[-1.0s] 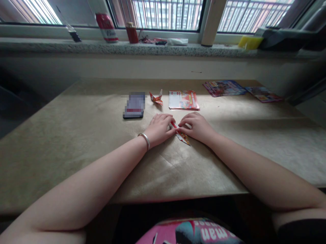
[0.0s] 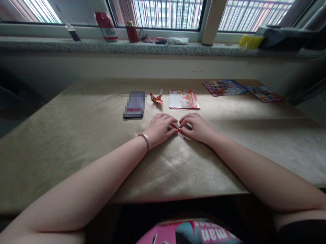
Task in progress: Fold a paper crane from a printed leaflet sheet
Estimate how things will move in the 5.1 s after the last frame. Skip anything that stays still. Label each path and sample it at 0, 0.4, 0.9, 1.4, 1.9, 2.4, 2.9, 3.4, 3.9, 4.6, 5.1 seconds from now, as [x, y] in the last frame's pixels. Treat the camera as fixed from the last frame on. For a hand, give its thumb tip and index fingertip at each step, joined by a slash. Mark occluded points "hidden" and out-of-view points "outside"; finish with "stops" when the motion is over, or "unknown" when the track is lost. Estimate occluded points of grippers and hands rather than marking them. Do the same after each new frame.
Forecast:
partly folded printed paper crane: [179, 131] [179, 131] [178, 130] [177, 126] [178, 131] [180, 131] [178, 131] [178, 132] [177, 125] stops
left hand: [177, 130]/[177, 124] [177, 130]/[176, 126] [176, 129]/[175, 127] [171, 123]/[172, 125] [174, 128]/[173, 131] [175, 129]/[175, 131] [174, 132]/[174, 132] [175, 133]/[174, 132] [175, 132]/[173, 133] [176, 128]/[174, 131] [177, 128]/[173, 131]

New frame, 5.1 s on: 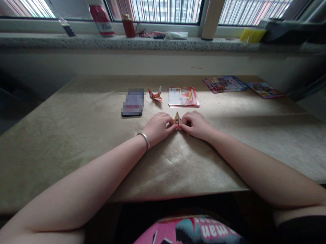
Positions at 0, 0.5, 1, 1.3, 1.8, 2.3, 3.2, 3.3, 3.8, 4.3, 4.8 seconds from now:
left hand: [176, 126]/[172, 129] [178, 126]/[172, 126] [179, 130]/[176, 123] [179, 132]/[177, 129] [177, 130]/[177, 131] [178, 127]/[174, 131] [179, 127]/[176, 127] [179, 127]/[176, 127] [181, 129]/[176, 125] [180, 129]/[180, 117] [177, 126]/[177, 119]
right hand: [180, 125]/[184, 128] [180, 125]/[183, 124] [182, 126]/[184, 127] [185, 131]/[184, 130] [182, 131]/[181, 130] [181, 126]/[185, 127] [181, 127]/[183, 126] stops

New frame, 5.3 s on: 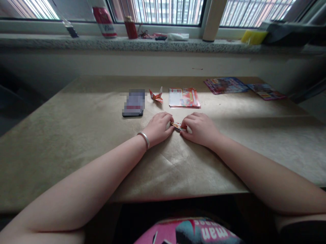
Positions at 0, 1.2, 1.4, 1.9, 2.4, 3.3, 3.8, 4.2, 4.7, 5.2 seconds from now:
partly folded printed paper crane: [177, 127] [177, 115] [177, 116] [175, 117] [177, 119] [178, 122] [179, 121] [179, 122] stops
left hand: [174, 127]/[174, 124] [181, 124]/[171, 113] [181, 122]/[171, 118] [179, 121]/[176, 119] [179, 122]/[174, 121] [177, 122]/[176, 121] [178, 123]/[176, 124] [179, 126]/[178, 124] [178, 127]/[177, 131] [180, 126]/[172, 129]
right hand: [181, 132]/[183, 130] [179, 121]/[182, 119] [177, 123]/[180, 121] [178, 123]/[179, 124] [180, 124]/[179, 124] [184, 124]/[181, 124] [183, 125]/[181, 124] [181, 123]/[184, 126] [181, 120]/[184, 123] [181, 121]/[182, 118]

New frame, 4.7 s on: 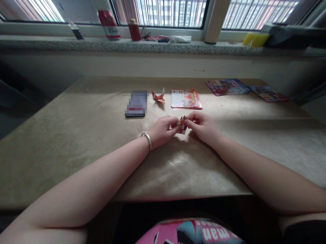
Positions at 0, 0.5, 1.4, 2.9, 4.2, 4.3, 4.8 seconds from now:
right hand: [183, 121]/[186, 123] [183, 122]/[184, 119] [185, 119]/[184, 118] [184, 121]/[184, 117] [183, 127]/[184, 123] stops

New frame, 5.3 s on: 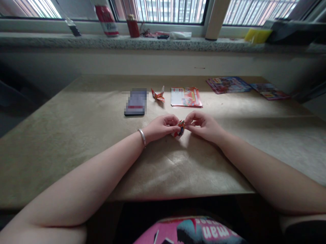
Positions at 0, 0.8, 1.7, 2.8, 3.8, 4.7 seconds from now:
partly folded printed paper crane: [180, 129] [180, 131] [179, 128] [178, 123] stops
left hand: [184, 131]/[180, 128] [184, 134]/[183, 130] [185, 129]/[181, 129] [184, 123]/[180, 125] stops

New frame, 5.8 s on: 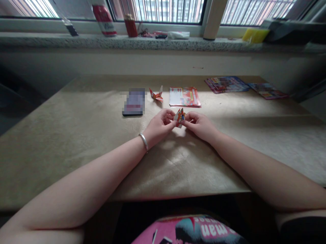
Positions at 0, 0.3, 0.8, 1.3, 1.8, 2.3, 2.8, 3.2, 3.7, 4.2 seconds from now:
left hand: [181, 122]/[176, 118] [180, 121]/[177, 120] [179, 121]/[177, 119] [177, 121]/[177, 120] [178, 116]/[178, 117] [183, 118]/[178, 118] [176, 117]/[174, 117] [180, 117]/[174, 119] [179, 115]/[175, 117] [177, 114]/[170, 115]
right hand: [178, 123]/[184, 125] [185, 116]/[183, 116] [186, 116]/[185, 118] [181, 118]/[183, 119] [179, 117]/[181, 117] [178, 115]/[181, 117] [176, 114]/[181, 117] [177, 115]/[180, 117] [177, 113]/[183, 116] [178, 115]/[182, 115]

